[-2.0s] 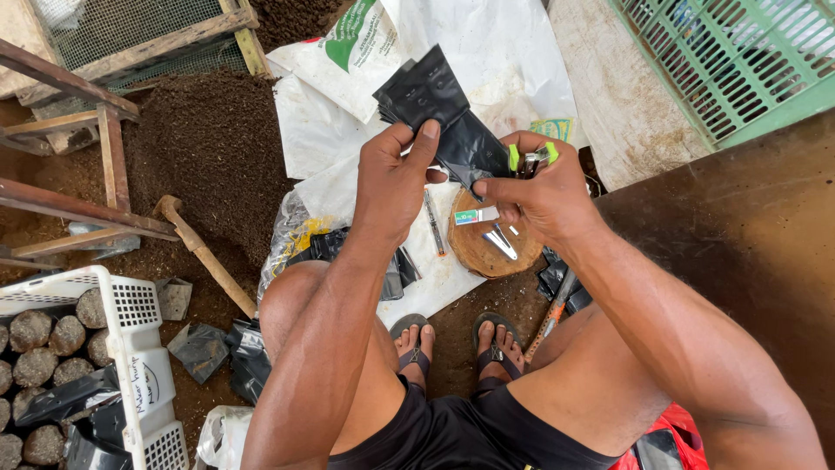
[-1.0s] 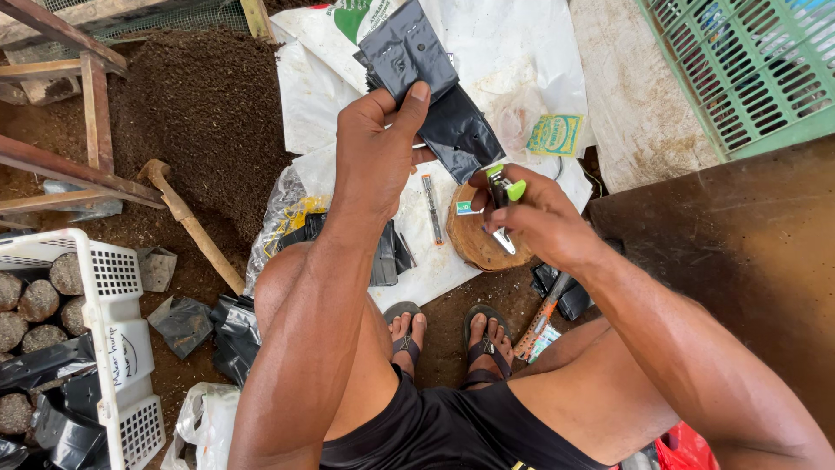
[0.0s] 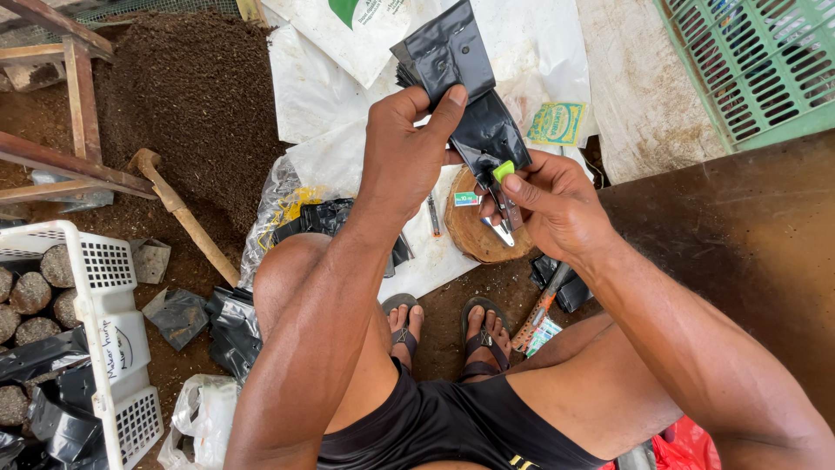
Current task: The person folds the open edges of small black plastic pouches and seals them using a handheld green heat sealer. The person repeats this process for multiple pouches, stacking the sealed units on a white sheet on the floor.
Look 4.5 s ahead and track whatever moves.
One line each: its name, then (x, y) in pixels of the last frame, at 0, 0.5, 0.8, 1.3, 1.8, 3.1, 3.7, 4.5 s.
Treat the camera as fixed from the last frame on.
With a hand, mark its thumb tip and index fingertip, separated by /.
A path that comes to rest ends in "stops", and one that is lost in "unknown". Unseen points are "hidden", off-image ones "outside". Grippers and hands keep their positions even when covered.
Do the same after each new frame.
stack of black plastic pouches: (467, 97) (469, 98) (471, 96) (464, 95) (467, 98) (481, 112) (458, 94) (463, 94)
green and metal stapler-like sealer: (504, 191) (500, 192) (506, 193) (525, 181) (524, 178) (583, 148) (551, 163) (507, 196)
left hand: (460, 91)/(470, 107) (462, 93)/(473, 107) (465, 93)/(477, 106) (457, 90)/(466, 103) (461, 93)/(471, 109) (480, 110)/(480, 137) (445, 91)/(457, 111) (453, 93)/(465, 112)
right hand: (508, 182)/(495, 170) (505, 183)/(492, 172) (503, 186)/(492, 172) (530, 167)/(514, 155) (523, 164)/(513, 157) (535, 141)/(547, 154) (522, 174)/(517, 169) (510, 183)/(492, 176)

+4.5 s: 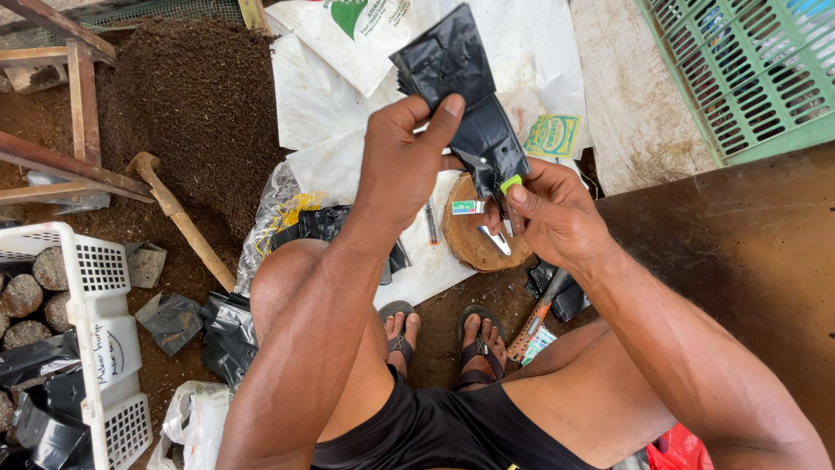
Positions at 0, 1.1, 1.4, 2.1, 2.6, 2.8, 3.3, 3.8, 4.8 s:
stack of black plastic pouches: (467, 102) (478, 112) (471, 107) (476, 110) (485, 124) (491, 121) (490, 119) (489, 127) (442, 90)
green and metal stapler-like sealer: (509, 202) (509, 205) (531, 191) (531, 191) (588, 171) (610, 151) (586, 165) (595, 162) (494, 217)
left hand: (458, 100)/(469, 119) (473, 109)/(485, 120) (461, 106)/(472, 129) (469, 109)/(478, 125) (470, 152)/(489, 132) (492, 151)/(495, 146) (481, 118)/(483, 143) (482, 125)/(485, 136) (433, 87)/(442, 110)
right hand: (512, 189)/(494, 182) (506, 194)/(494, 183) (536, 176)/(516, 166) (528, 173)/(517, 171) (535, 179)/(534, 171) (554, 157)/(550, 115) (534, 164)/(540, 166) (541, 166)/(545, 169) (497, 204)/(481, 190)

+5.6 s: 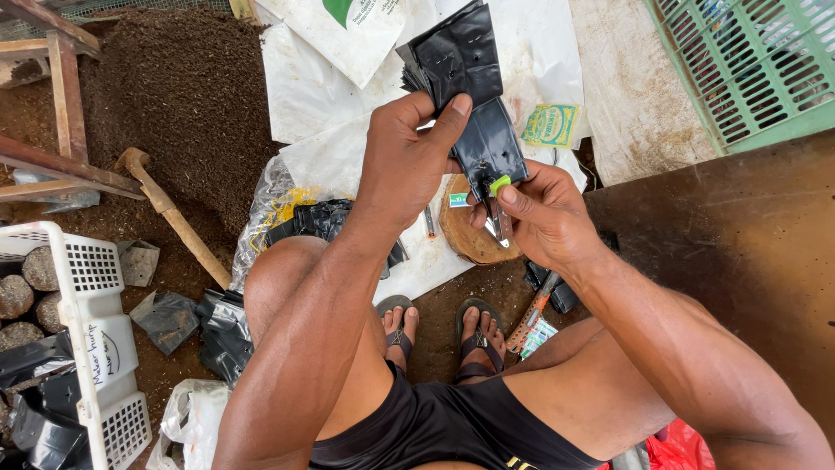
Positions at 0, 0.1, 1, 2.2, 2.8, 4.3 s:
stack of black plastic pouches: (472, 102) (473, 102) (461, 98) (486, 121) (482, 121) (443, 86)
green and metal stapler-like sealer: (497, 204) (498, 204) (518, 191) (604, 159) (577, 167) (499, 204)
left hand: (465, 101)/(477, 117) (467, 104)/(477, 117) (454, 100)/(465, 115) (491, 148)/(490, 146) (480, 121)/(485, 133) (435, 87)/(447, 97)
right hand: (505, 192)/(485, 177) (504, 191)/(486, 177) (526, 176)/(506, 166) (547, 159)/(539, 132) (529, 155)/(535, 158) (509, 191)/(491, 174)

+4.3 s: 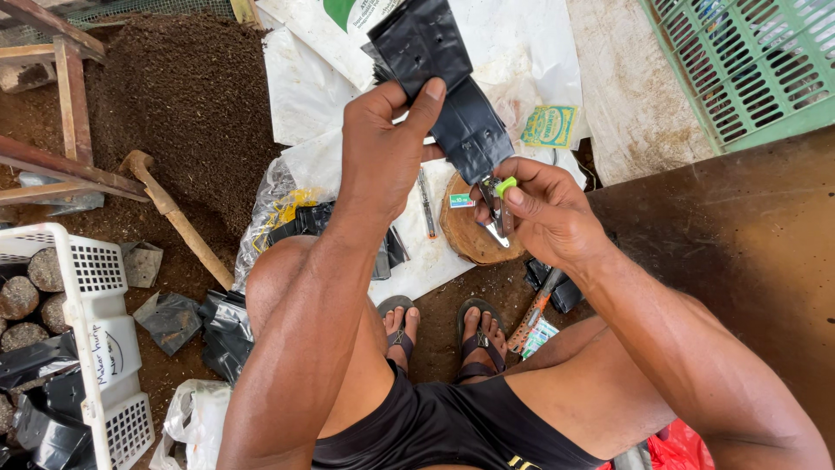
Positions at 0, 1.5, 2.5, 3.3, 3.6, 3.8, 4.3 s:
stack of black plastic pouches: (445, 86) (476, 105) (473, 104) (484, 117) (495, 118) stops
green and metal stapler-like sealer: (500, 204) (504, 197) (526, 185) (580, 171) (613, 155) (588, 162) (595, 160)
left hand: (437, 88)/(448, 97) (472, 108)/(481, 116) (468, 110)/(475, 114) (462, 149)/(483, 131) (489, 127)/(495, 144) (488, 115)/(494, 140) (490, 126)/(493, 144)
right hand: (510, 191)/(492, 174) (508, 185)/(493, 171) (529, 171)/(514, 158) (531, 176)/(532, 170) (551, 163)/(557, 137) (523, 173)/(546, 168) (546, 156)/(551, 164)

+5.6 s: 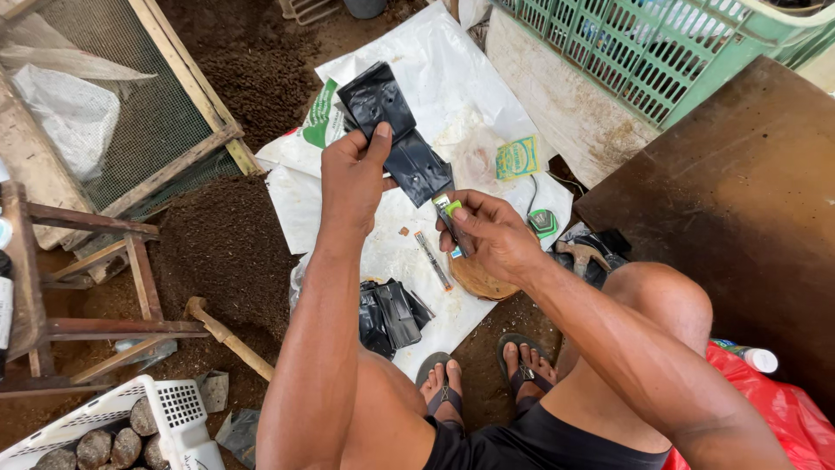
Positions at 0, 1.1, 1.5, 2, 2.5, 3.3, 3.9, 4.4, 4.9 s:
stack of black plastic pouches: (397, 133) (420, 133) (439, 139) (440, 139) (444, 140) (433, 143) (434, 144) (460, 156) (451, 153)
green and metal stapler-like sealer: (453, 223) (465, 221) (471, 219) (469, 219) (469, 218) (483, 211) (483, 210) (546, 181) (529, 192)
left hand: (386, 126)/(399, 146) (411, 124)/(422, 144) (433, 129)/(442, 148) (435, 132)/(442, 153) (438, 134)/(448, 152) (426, 135)/(438, 148) (430, 136)/(441, 153) (457, 194)/(464, 172) (444, 152)/(455, 175)
right hand: (458, 212)/(441, 203) (471, 211)/(454, 203) (478, 207)/(460, 198) (472, 206)/(460, 196) (468, 208)/(458, 196) (488, 196)/(470, 188) (488, 197)/(474, 190) (504, 184)/(504, 176) (484, 189)/(493, 189)

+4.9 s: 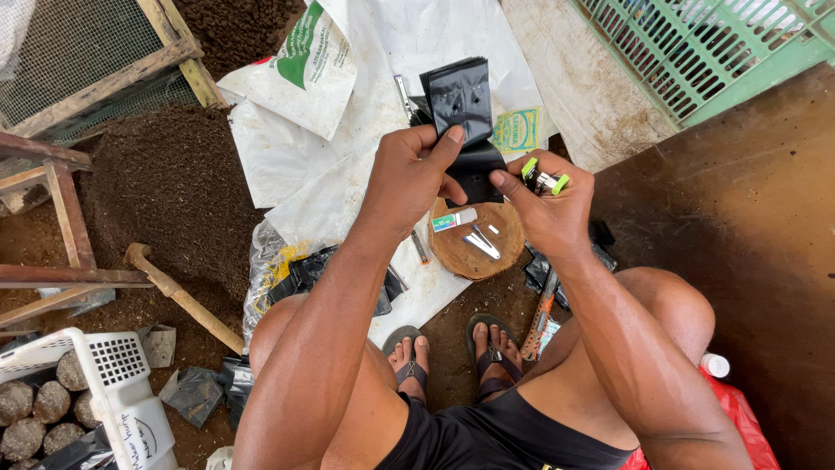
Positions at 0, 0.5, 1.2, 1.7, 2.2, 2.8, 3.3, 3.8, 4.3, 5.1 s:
stack of black plastic pouches: (466, 133) (460, 133) (436, 118) (437, 117) (432, 115) (461, 127) (465, 128) (459, 129) (463, 130) (471, 139)
green and metal stapler-like sealer: (544, 180) (540, 173) (508, 195) (474, 219) (490, 205) (489, 212) (485, 212) (503, 205) (506, 202) (560, 172)
left hand: (460, 132)/(469, 157) (457, 130)/(462, 146) (428, 113)/(439, 131) (428, 110)/(441, 125) (423, 106)/(437, 120) (456, 124)/(467, 139) (459, 127)/(471, 140) (452, 124)/(464, 135) (454, 126)/(468, 138) (466, 136)/(474, 158)
right hand: (497, 175)/(506, 175) (501, 158)/(513, 165) (480, 206)/(476, 189) (480, 207)/(462, 195) (502, 193)/(486, 183) (492, 199)/(476, 190) (485, 203)/(478, 193) (509, 189)/(494, 184) (510, 183)/(497, 181) (498, 188)/(520, 172)

